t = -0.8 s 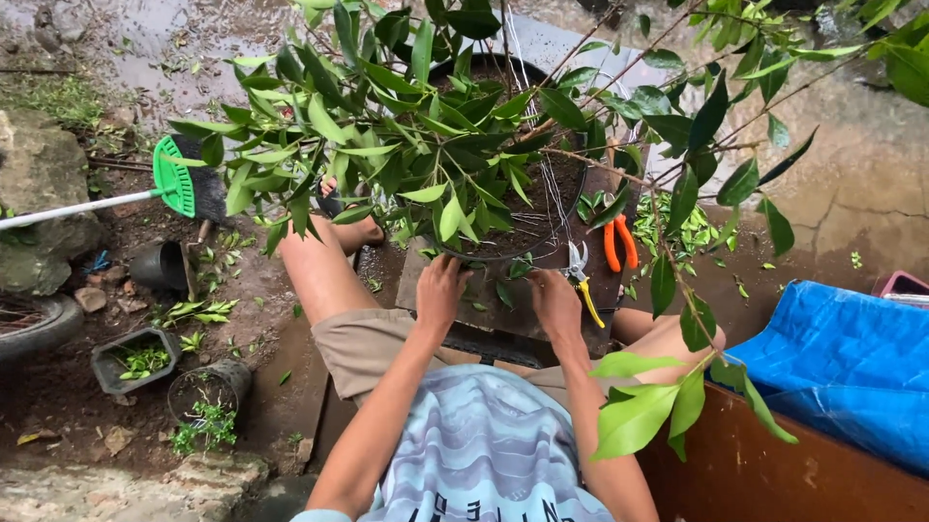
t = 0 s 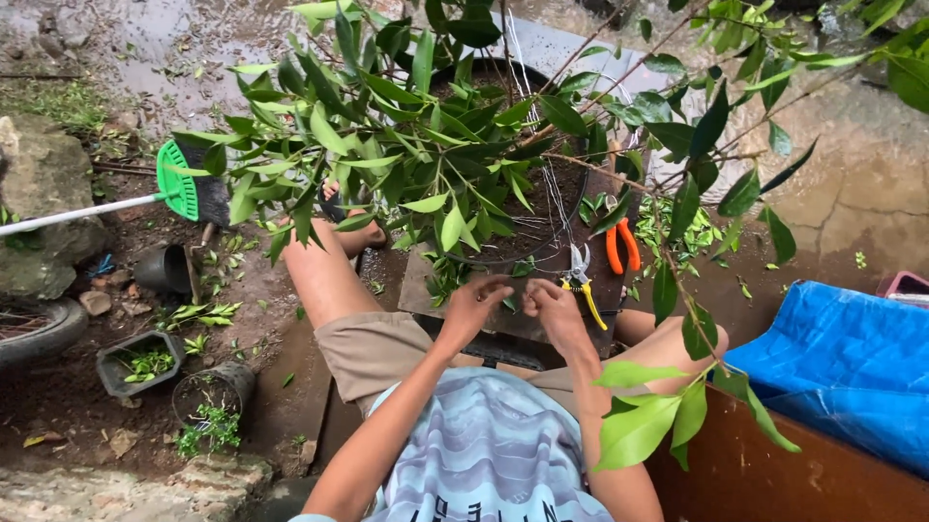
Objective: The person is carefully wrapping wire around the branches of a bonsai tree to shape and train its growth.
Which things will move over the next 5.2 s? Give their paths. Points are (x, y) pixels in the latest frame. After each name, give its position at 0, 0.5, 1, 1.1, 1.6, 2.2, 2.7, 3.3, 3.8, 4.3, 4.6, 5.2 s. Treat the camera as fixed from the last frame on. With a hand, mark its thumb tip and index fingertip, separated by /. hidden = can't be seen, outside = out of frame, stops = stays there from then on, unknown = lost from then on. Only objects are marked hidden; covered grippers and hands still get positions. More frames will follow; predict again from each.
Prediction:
left hand: (509, 288)/(508, 279) (499, 276)/(496, 274) (491, 279)/(478, 274) (492, 280)/(483, 280) (526, 271)/(522, 266) (479, 277)/(482, 281) (479, 271)/(473, 280) (529, 292)/(523, 283) (468, 291)/(462, 291) (484, 281)/(479, 287) (511, 288)/(509, 279) (526, 289)/(528, 284)
right hand: (527, 289)/(522, 288) (527, 277)/(528, 272) (537, 266)/(539, 263) (536, 266)/(539, 261) (526, 288)/(521, 278) (531, 283)/(530, 275) (539, 254)/(544, 250) (538, 277)/(538, 269) (552, 281)/(553, 277) (544, 273)/(547, 269) (548, 269)/(550, 264) (528, 299)/(522, 299)

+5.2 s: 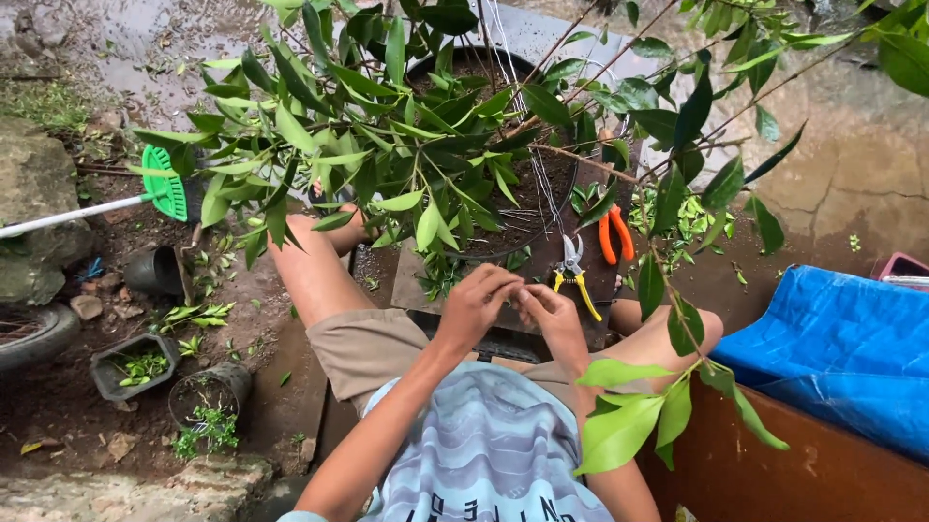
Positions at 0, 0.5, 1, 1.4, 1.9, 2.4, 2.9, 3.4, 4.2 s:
short thin piece of wire: (518, 289) hidden hidden hidden hidden hidden (498, 296) (488, 285) (481, 262)
left hand: (518, 284)/(520, 279) (482, 279)/(478, 272) (493, 263)/(484, 266) (505, 260)/(502, 261) (521, 265)/(520, 260) (491, 271)/(490, 265) (490, 291)/(491, 284) (477, 276)/(482, 274) (474, 255)/(475, 252)
right hand: (522, 293)/(515, 294) (538, 242)/(540, 242) (546, 248)/(548, 240) (560, 253)/(563, 249) (533, 286)/(532, 277) (529, 288)/(534, 270) (506, 302)/(501, 292) (505, 293)/(495, 293) (510, 278)/(493, 267)

